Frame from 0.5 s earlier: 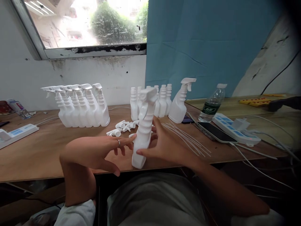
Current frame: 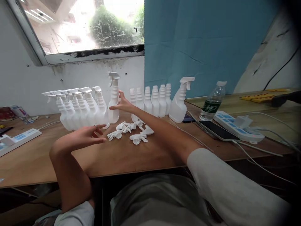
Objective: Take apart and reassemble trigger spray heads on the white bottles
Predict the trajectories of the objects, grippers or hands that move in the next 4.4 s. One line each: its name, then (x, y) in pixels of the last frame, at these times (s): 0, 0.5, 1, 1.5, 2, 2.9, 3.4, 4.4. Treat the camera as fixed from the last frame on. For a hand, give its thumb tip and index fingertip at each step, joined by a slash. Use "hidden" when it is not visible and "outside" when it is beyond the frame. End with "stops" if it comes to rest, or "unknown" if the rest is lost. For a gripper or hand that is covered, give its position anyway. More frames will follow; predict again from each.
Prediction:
white spray bottle with trigger head: (114, 100) (108, 110) stops
white trigger spray head: (138, 138) (138, 138) (138, 138) (141, 138) (152, 148) (151, 149) (150, 148) (152, 152)
small white ring gasket: hidden hidden hidden hidden (147, 122) (151, 138) hidden hidden
left hand: (106, 140)/(107, 127) (102, 135)/(100, 128) (114, 139)/(112, 128) (136, 150)/(140, 136) (147, 156)/(151, 147) (150, 152)/(150, 149) (148, 149)/(148, 141) (146, 155)/(150, 151)
right hand: (109, 109)/(117, 89) (106, 118)/(107, 98) (122, 114)/(119, 101) (157, 129)/(151, 126) (149, 126)/(145, 125) (155, 143)/(151, 141) (155, 152)/(151, 147) (153, 155)/(151, 149)

